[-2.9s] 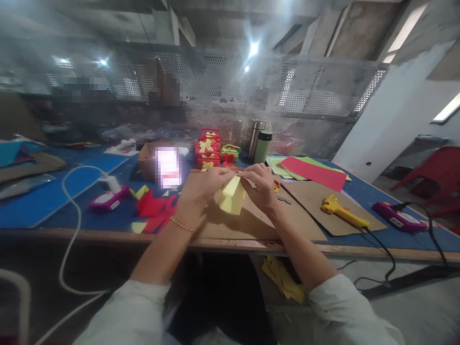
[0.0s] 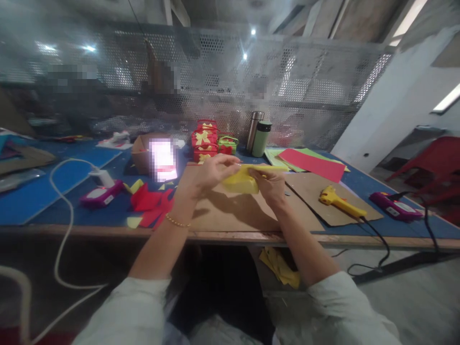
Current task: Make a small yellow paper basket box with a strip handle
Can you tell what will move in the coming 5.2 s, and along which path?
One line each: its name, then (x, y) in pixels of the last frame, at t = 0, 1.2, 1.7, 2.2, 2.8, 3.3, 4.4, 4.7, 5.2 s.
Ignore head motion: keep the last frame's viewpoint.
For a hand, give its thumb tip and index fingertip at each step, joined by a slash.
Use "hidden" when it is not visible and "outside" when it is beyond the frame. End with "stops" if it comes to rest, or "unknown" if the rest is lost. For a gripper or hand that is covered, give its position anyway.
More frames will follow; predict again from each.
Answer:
yellow paper basket with strip handle: (239, 181) (233, 197) (226, 205) (225, 207) (226, 208) (229, 205) (231, 209) stops
yellow hot glue gun: (338, 201) (338, 201) (338, 201) (338, 201) (338, 201) (338, 201) (283, 189) (267, 192) (264, 194)
right hand: (247, 168)/(244, 173) (242, 177)/(243, 182) (248, 171)/(247, 177) (236, 214)/(232, 211) (235, 219)/(230, 210) (254, 212)/(246, 204) (285, 193)/(279, 203) (269, 195)/(267, 205) (267, 196)/(263, 204)

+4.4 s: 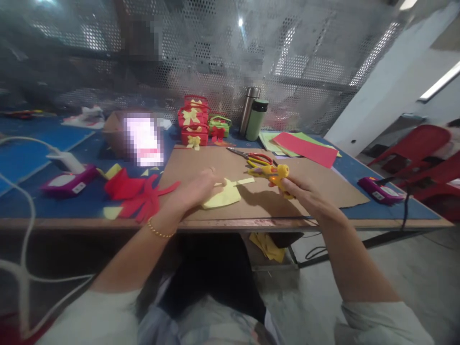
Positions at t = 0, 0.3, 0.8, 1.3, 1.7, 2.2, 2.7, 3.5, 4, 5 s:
yellow hot glue gun: (277, 175) (261, 178) (257, 180) (254, 186) (255, 186) (252, 185) (251, 188) (251, 188) (256, 186) (342, 174)
right hand: (279, 179)/(272, 189) (263, 181)/(260, 191) (260, 183)/(256, 191) (259, 192)/(256, 195) (263, 192)/(256, 194) (259, 191)/(251, 191) (260, 193)/(251, 193) (260, 193)/(254, 197) (265, 192)/(258, 194) (340, 172)/(340, 179)

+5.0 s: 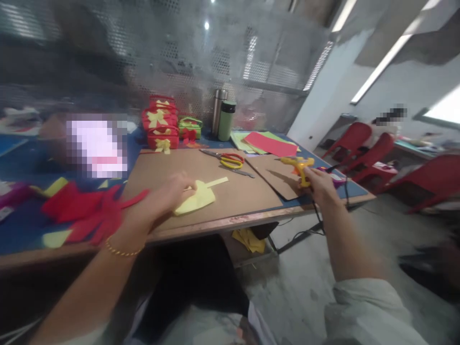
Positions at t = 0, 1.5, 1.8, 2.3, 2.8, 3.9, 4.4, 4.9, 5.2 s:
yellow hot glue gun: (300, 168) (279, 177) stops
right hand: (299, 166)/(300, 172) (225, 179)/(221, 181) (220, 180)/(224, 180) (213, 184)/(217, 180) (218, 187)/(212, 182) (204, 183)/(211, 186) stops

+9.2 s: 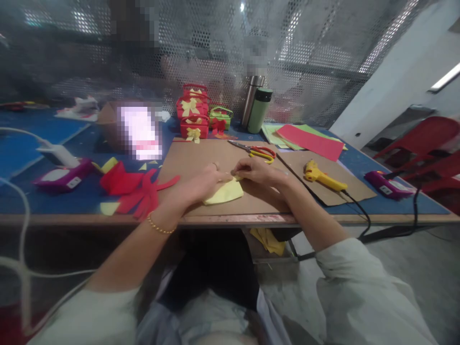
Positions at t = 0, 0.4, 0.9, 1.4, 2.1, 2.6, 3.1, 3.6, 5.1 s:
yellow paper basket with strip handle: (224, 193) (223, 192) (223, 192) (225, 192) (221, 171) (221, 172) (220, 170) (222, 167) (227, 175)
yellow hot glue gun: (322, 177) (322, 177) (322, 177) (322, 177) (322, 177) (322, 177) (322, 177) (322, 177) (289, 179)
left hand: (227, 180)/(231, 185) (226, 182)/(226, 191) (226, 181)/(229, 186) (226, 182)/(225, 190) (211, 152)/(208, 151) (213, 161)/(213, 159) (214, 156)/(216, 157) (218, 153)/(217, 154) (225, 159)/(224, 164)
right hand: (235, 175)/(234, 177) (236, 174)/(235, 176) (236, 174)/(236, 177) (235, 178)/(235, 177) (242, 163)/(243, 162) (240, 161)/(241, 161) (237, 164)/(237, 160) (322, 158)/(312, 159) (295, 190)/(282, 191)

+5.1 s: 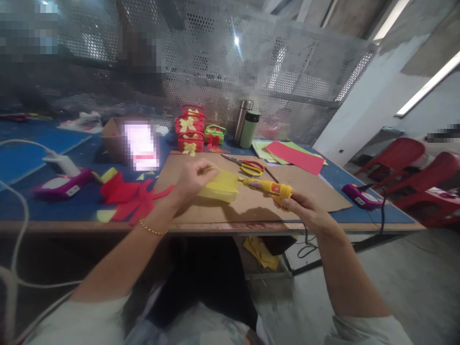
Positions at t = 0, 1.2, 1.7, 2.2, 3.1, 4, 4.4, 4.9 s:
yellow hot glue gun: (275, 190) (274, 190) (274, 189) (284, 190) (304, 194) stops

